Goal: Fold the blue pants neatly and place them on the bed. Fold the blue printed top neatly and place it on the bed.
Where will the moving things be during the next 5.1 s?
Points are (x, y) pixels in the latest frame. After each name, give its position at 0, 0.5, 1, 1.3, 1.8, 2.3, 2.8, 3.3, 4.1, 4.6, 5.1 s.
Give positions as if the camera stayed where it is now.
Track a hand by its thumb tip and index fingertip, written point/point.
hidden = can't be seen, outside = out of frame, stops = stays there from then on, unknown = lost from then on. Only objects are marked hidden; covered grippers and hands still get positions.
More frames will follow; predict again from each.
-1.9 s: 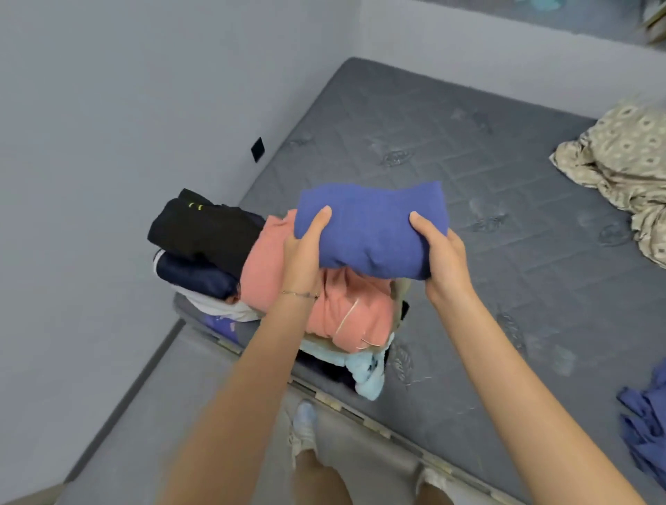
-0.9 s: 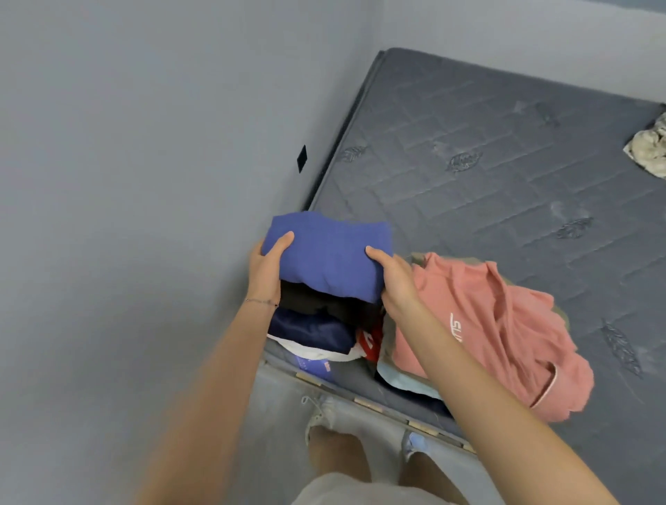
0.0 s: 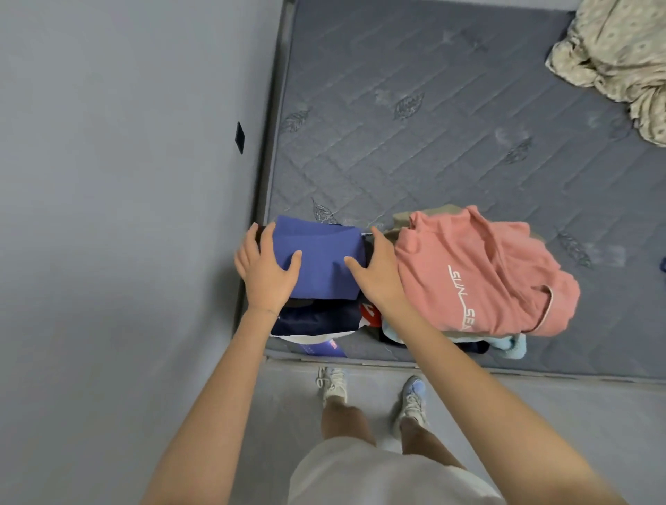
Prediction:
plain blue pants: (318, 258) (282, 256) stops
blue top with leaf print: (663, 264) (663, 264) (663, 264) (663, 264) (663, 264) (663, 264) (663, 264) outside outside outside outside
left hand: (297, 251)/(272, 228) (494, 259)/(477, 221) outside outside outside outside outside outside outside outside outside
right hand: (341, 259)/(370, 231) (537, 274)/(555, 240) outside outside outside outside outside outside outside outside outside

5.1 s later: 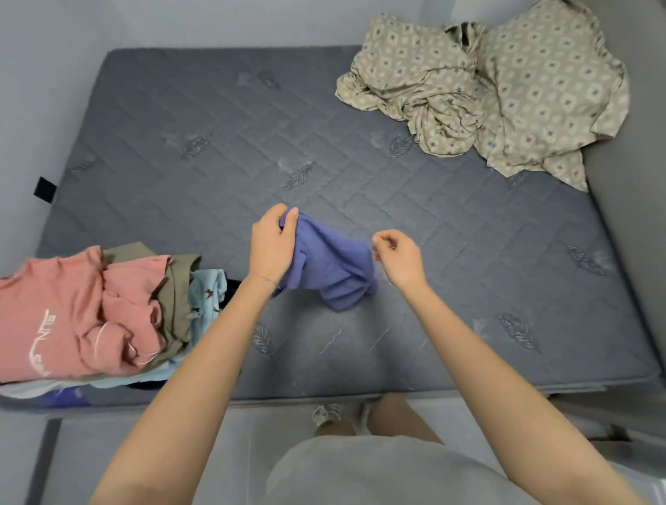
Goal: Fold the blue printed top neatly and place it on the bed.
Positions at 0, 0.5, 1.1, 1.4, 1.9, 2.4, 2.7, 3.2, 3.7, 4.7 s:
blue top with leaf print: (328, 262) (335, 256) (328, 273) (314, 274) (293, 276) (279, 271) (276, 270) (277, 248) (269, 239) (303, 274)
left hand: (292, 210)/(282, 230) (309, 211)/(308, 226) (277, 244)/(278, 257) (293, 249)/(276, 254) (249, 247)/(239, 266) (255, 215)/(256, 231) (277, 212)/(279, 224) (253, 167)/(254, 190) (231, 142)/(225, 176) (234, 204)/(229, 232)
right hand: (377, 244)/(372, 246) (336, 272)/(348, 263) (344, 246)/(358, 262) (343, 236)/(358, 254) (340, 237)/(357, 259) (329, 250)/(329, 244) (299, 273)/(313, 233) (304, 320)/(315, 273) (306, 285)/(315, 257) (354, 206)/(366, 224)

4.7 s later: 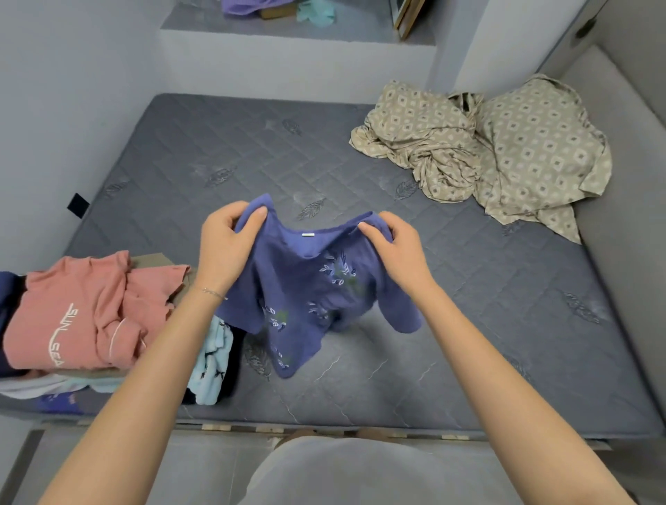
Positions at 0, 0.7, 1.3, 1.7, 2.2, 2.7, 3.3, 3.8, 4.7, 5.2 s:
blue top with leaf print: (312, 281) (355, 303) (338, 292) (336, 295) (343, 303) (349, 295) (352, 290) (339, 305) stops
left hand: (262, 212)/(255, 235) (286, 209)/(296, 219) (296, 239)/(290, 248) (311, 251)/(307, 244) (353, 278)/(355, 265) (376, 274)/(380, 264) (366, 262)/(368, 261) (329, 272)/(331, 269) (306, 279)/(305, 268) (271, 277)/(265, 273)
right hand: (361, 224)/(370, 240) (419, 207)/(426, 219) (371, 236)/(378, 246) (366, 255)/(374, 245) (392, 280)/(405, 274) (412, 267)/(417, 273) (379, 259)/(382, 264) (383, 288)/(395, 278) (339, 285)/(345, 275) (314, 280)/(317, 264)

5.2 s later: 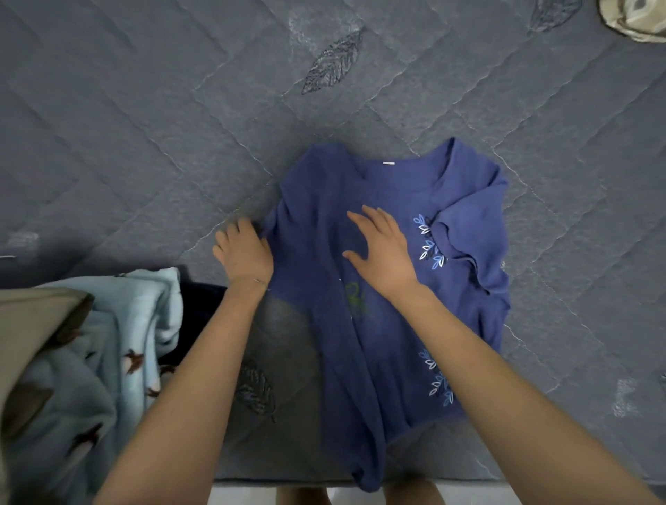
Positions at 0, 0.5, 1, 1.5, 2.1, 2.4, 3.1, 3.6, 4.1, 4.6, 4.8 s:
blue top with leaf print: (390, 297) (372, 294) (374, 295) (380, 300) (381, 293) (381, 293) (390, 302) (393, 318) (399, 329) (392, 334) (390, 330)
left hand: (257, 237)/(244, 223) (200, 219)/(200, 225) (237, 235)/(239, 240) (320, 245)/(315, 226) (356, 367)/(355, 340) (347, 404)/(321, 381) (307, 444)/(308, 444) (293, 445)/(288, 450) (285, 461)/(284, 467) (296, 474)/(294, 476) (308, 467)/(296, 470)
right hand: (347, 249)/(353, 209) (314, 242)/(326, 205) (315, 247)/(327, 210) (357, 271)/(376, 235) (395, 351)/(415, 317) (437, 383)/(471, 351) (467, 399)/(474, 393) (492, 413)/(510, 436) (498, 420)/(519, 442) (486, 430)/(475, 444) (459, 461)/(475, 477)

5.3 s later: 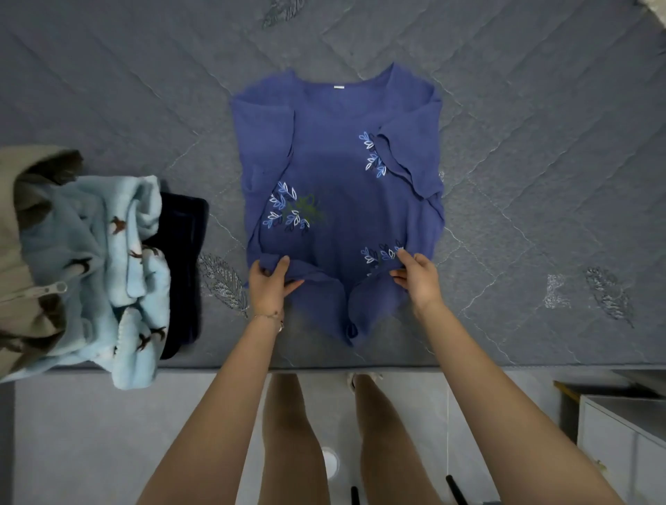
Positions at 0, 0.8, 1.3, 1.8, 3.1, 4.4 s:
blue top with leaf print: (338, 206) (335, 153) (333, 145) (329, 145) (287, 129) (280, 144)
left hand: (284, 260)/(279, 256) (224, 97)/(217, 92) (236, 73)/(229, 63) (343, 155)/(342, 134) (308, 148)/(312, 156) (248, 191)/(245, 191)
right hand: (399, 251)/(413, 262) (454, 93)/(452, 101) (421, 77)/(430, 69) (417, 131)/(449, 127) (331, 69)/(337, 78) (316, 189)/(323, 189)

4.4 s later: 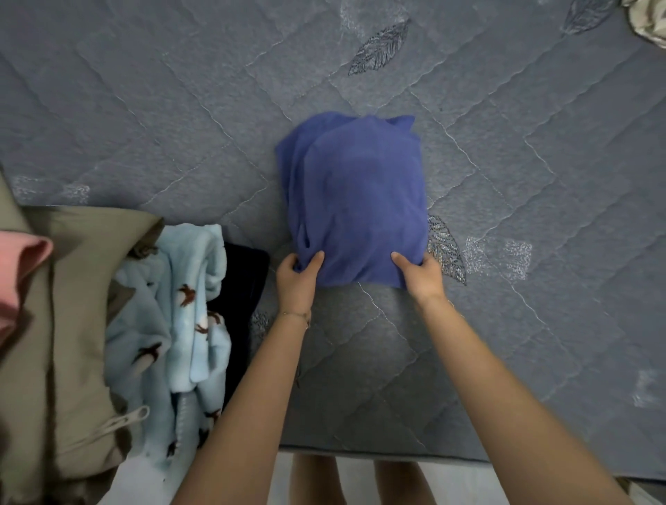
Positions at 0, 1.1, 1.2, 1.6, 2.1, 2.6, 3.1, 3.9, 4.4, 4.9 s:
blue top with leaf print: (356, 200) (367, 256) (364, 254) (357, 250) (355, 254) (370, 301) hidden hidden outside outside
left hand: (322, 252)/(318, 252) (303, 243)/(301, 243) (303, 238)/(292, 235) (338, 267)/(322, 236) (329, 255)/(306, 261) (274, 303)/(278, 278) unknown
right hand: (394, 255)/(398, 253) (429, 240)/(420, 242) (431, 230)/(424, 236) (381, 266)/(392, 239) (381, 255)/(391, 255) (444, 256)/(438, 257) unknown

